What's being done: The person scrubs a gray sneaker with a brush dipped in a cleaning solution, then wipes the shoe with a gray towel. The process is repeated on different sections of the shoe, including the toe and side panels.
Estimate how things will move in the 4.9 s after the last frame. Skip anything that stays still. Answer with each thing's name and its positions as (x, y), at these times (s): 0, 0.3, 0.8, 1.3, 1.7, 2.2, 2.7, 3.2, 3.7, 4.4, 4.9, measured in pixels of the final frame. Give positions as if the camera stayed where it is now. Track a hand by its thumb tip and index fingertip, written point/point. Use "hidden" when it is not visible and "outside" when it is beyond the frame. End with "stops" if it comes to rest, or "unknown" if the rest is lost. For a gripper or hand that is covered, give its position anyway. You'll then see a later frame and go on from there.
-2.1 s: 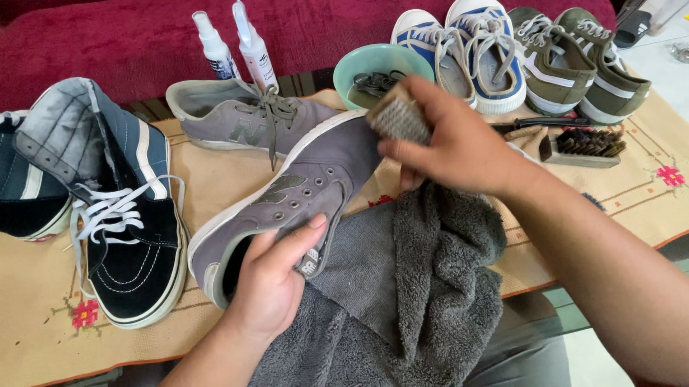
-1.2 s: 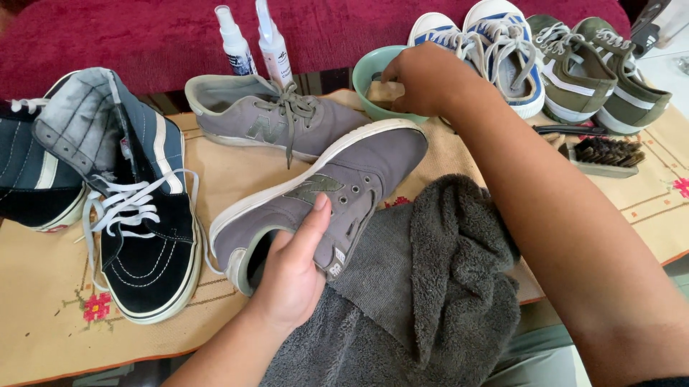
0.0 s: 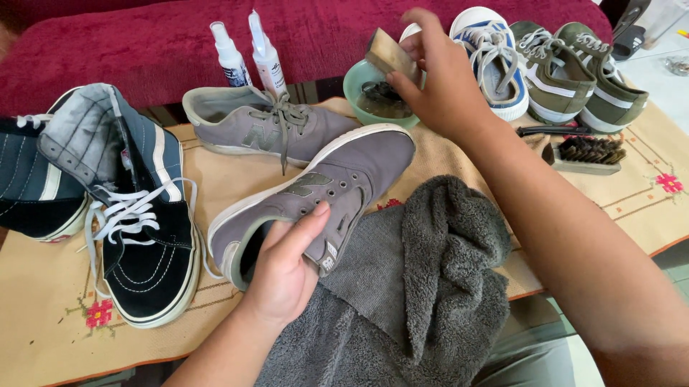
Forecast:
gray sneaker without laces: (318, 199) (329, 197) (326, 194) (316, 191) (315, 175) (314, 176) (320, 179) (322, 185) (324, 192) stops
wooden scrub brush with pale bristles: (393, 58) (389, 73) (395, 64) (390, 105) (343, 203) (336, 209) (339, 227) (340, 244) (369, 182) (343, 240) (359, 188)
left hand: (326, 210)/(339, 184) (320, 198)/(346, 188) (315, 194)/(338, 177) (297, 184)/(326, 166) (291, 177)/(332, 157) (295, 183)/(334, 164) (306, 182)/(352, 185) (314, 193)/(356, 194) (308, 196)/(346, 175) (313, 196)/(346, 193) (308, 192)/(349, 173)
right hand: (393, 80)/(401, 24) (391, 89)/(391, 62) (398, 83)/(398, 54) (405, 135)/(414, 65) (357, 211)/(333, 179) (345, 256)/(321, 197) (336, 275)/(323, 219) (337, 286)/(326, 246) (352, 200)/(362, 170) (343, 282)/(328, 239) (347, 210)/(352, 172)

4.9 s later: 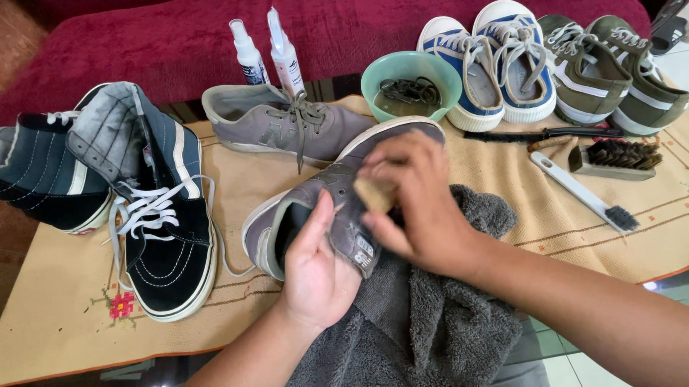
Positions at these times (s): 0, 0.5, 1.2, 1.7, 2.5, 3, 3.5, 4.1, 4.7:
wooden scrub brush with pale bristles: (377, 191) (386, 179) (364, 248) (386, 172) (375, 191) (388, 171) (377, 188) (373, 218) (358, 266)
left hand: (325, 193)/(366, 174) (322, 192)/(365, 176) (308, 186)/(367, 198) (297, 187)/(341, 163) (301, 188)/(350, 164) (306, 188)/(344, 163) (298, 189)/(345, 162) (309, 197)/(351, 182) (313, 194)/(360, 217)
right hand: (363, 214)/(370, 175) (371, 202)/(375, 160) (356, 314)/(343, 284) (365, 234)/(351, 184) (357, 254)/(350, 202) (369, 215)/(362, 172) (366, 243)/(354, 199) (370, 271)/(348, 239) (373, 321)/(337, 301)

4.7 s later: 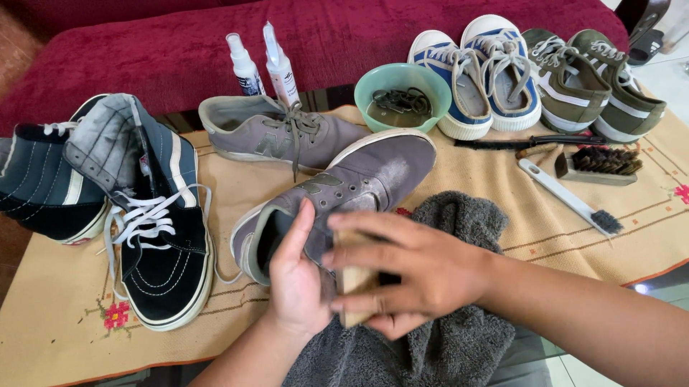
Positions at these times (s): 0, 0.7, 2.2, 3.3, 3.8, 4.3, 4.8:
wooden scrub brush with pale bristles: (354, 271) (372, 205) (411, 64) (393, 111) (395, 72) (401, 73) (403, 61)
left hand: (310, 201)/(356, 223) (291, 205)/(342, 181) (303, 195)/(338, 180) (314, 197)/(347, 181) stops
right hand: (370, 325)/(334, 306) (361, 255)/(346, 222) (393, 69)/(401, 52) (405, 120)/(377, 104) (398, 89)/(389, 56) (406, 95)/(403, 46) (406, 82)/(415, 22)

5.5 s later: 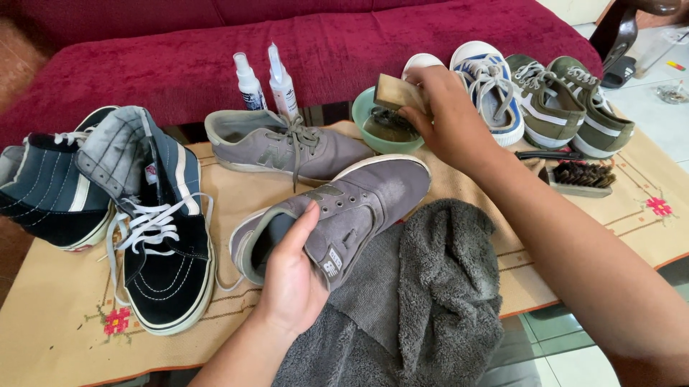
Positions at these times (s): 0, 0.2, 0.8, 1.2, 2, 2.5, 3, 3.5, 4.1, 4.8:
wooden scrub brush with pale bristles: (399, 95) (403, 98) (407, 98) (417, 84) (385, 135) (367, 238) (359, 233) (345, 270) (365, 225) (345, 274)
left hand: (315, 206)/(348, 192) (316, 206)/(347, 190) (355, 255)/(360, 221) (350, 253)/(358, 216) (309, 202)/(331, 195) (301, 196)/(326, 198) (296, 196)/(320, 195) (295, 197)/(319, 211) (292, 201)/(310, 199) (300, 202)/(320, 205)
right hand: (404, 112)/(406, 81) (406, 115)/(410, 78) (411, 112)/(409, 90) (426, 102)/(440, 68) (402, 134)/(371, 109) (379, 246)/(346, 224) (350, 264)/(337, 232) (343, 302)/(327, 274) (355, 250)/(351, 218) (343, 319)/(325, 301)

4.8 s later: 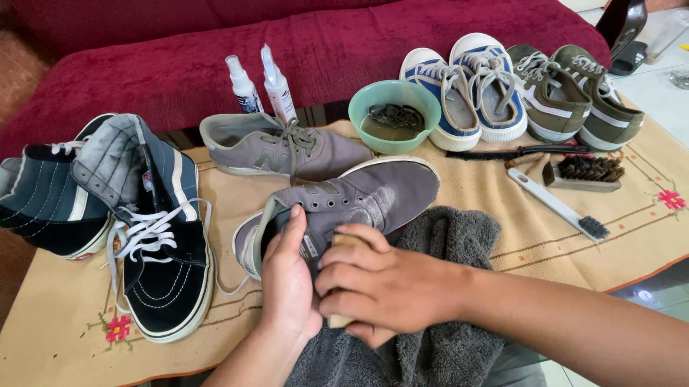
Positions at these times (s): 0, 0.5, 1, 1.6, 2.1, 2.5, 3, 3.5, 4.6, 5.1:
gray sneaker without laces: (334, 212) (334, 213) (329, 209) (326, 210) (327, 207) (327, 209) (328, 207) (325, 203) stops
wooden scrub brush with pale bristles: (343, 279) (358, 276) (365, 248) (365, 219) (362, 234) (372, 205) (366, 222) (353, 263) (356, 248) (362, 234)
left hand: (297, 207)/(317, 209) (297, 210)/(317, 207) (290, 210)/(311, 208) (300, 213)/(319, 200) (306, 221)/(329, 205) (308, 219)/(330, 196) (305, 221)/(332, 198) (303, 218)/(339, 204) (302, 218)/(337, 196) (299, 220)/(328, 197)
right hand: (342, 327)/(323, 308) (357, 298)/(340, 285) (352, 275)/(347, 244) (351, 236)/(350, 208) (348, 256)/(346, 227) (357, 218)/(358, 197) (351, 240)/(350, 215) (340, 288)/(335, 258) (345, 271)/(343, 244) (350, 252)/(349, 227)

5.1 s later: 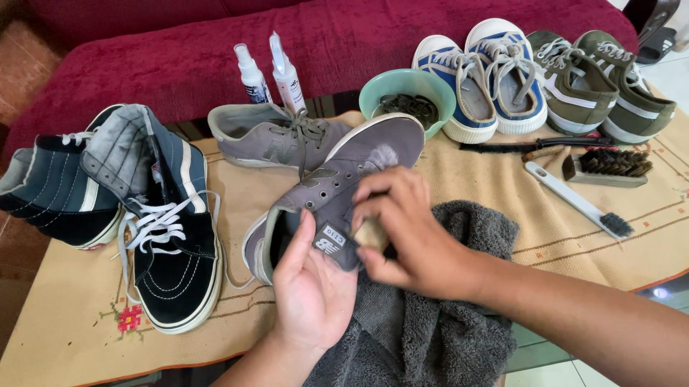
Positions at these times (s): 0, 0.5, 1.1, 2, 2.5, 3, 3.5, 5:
gray sneaker without laces: (334, 191) (338, 196) (335, 196) (336, 195) (334, 190) (335, 192) (337, 199) (337, 206)
wooden scrub brush with pale bristles: (372, 229) (379, 214) (371, 229) (385, 205) (384, 215) (378, 231) (376, 234) (355, 255)
left hand: (308, 214)/(337, 190) (312, 219)/(342, 191) (316, 216)/(345, 197) (304, 214)/(339, 184) (295, 213)/(327, 181) (295, 215)/(329, 187) (305, 220)/(337, 191) (313, 228)/(356, 218)
right hand: (359, 247)/(358, 222) (366, 227)/(364, 205) (357, 246)/(355, 226) (369, 226)/(369, 195) (364, 246)/(357, 216) (358, 267)/(357, 239) (366, 283)/(368, 247) (344, 310)/(350, 284)

